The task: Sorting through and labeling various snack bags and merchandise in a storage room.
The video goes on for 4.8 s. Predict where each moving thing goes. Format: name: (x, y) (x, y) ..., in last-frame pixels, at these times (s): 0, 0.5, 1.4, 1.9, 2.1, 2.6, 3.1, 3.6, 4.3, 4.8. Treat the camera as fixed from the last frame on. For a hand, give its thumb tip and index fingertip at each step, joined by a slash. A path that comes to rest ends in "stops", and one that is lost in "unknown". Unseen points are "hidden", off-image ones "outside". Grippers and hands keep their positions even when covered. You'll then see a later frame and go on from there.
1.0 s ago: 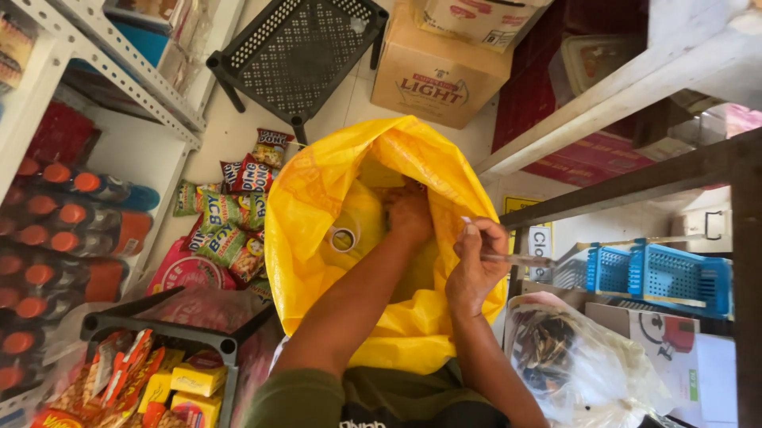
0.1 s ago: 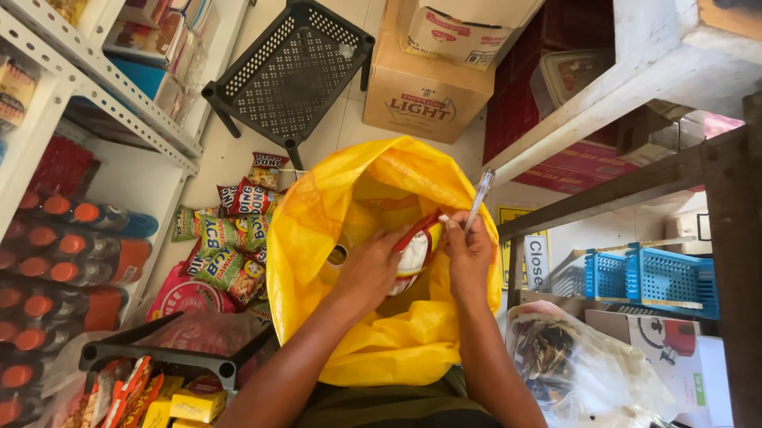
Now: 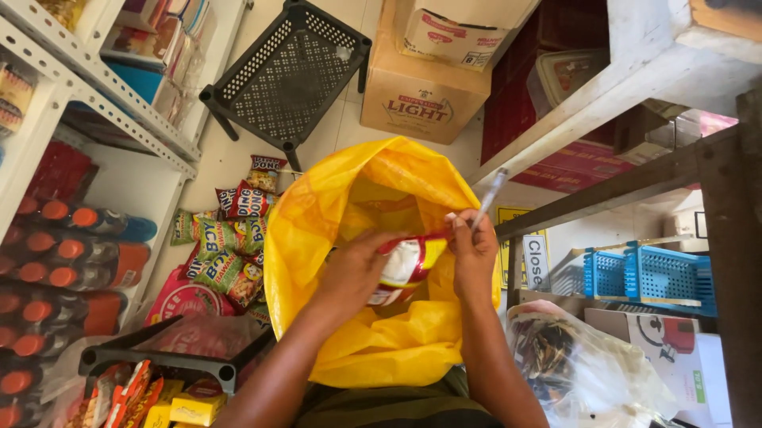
red Ding Dong snack bag: (402, 265) (416, 263) (404, 261) (405, 270) (406, 272) (406, 274) (405, 270) (406, 264) (413, 252) (413, 248)
clear ballpoint pen: (487, 202) (485, 229) (490, 207) (421, 223) (420, 224) (417, 224) (441, 212) (453, 212) (522, 274) (506, 290)
small white label sticker: (450, 216) (445, 229) (448, 226) hidden hidden hidden hidden (405, 243) (411, 232) (413, 239)
left hand: (388, 252)/(402, 236) (405, 207)/(404, 209) (393, 225)/(401, 228) (397, 235)/(409, 239) (401, 236)/(410, 240) (413, 251)/(412, 241) (406, 243)/(406, 236) (394, 230)/(402, 229) (417, 247)/(404, 221) (417, 251)/(402, 223)
right hand: (457, 221)/(457, 221) (452, 234)/(453, 235) (462, 231)/(462, 228) (424, 249)/(423, 248) (423, 250)/(422, 251) (422, 250)/(423, 250) (425, 239)/(444, 223) (433, 229)/(438, 227) (504, 246)/(473, 245) (437, 242)/(452, 250)

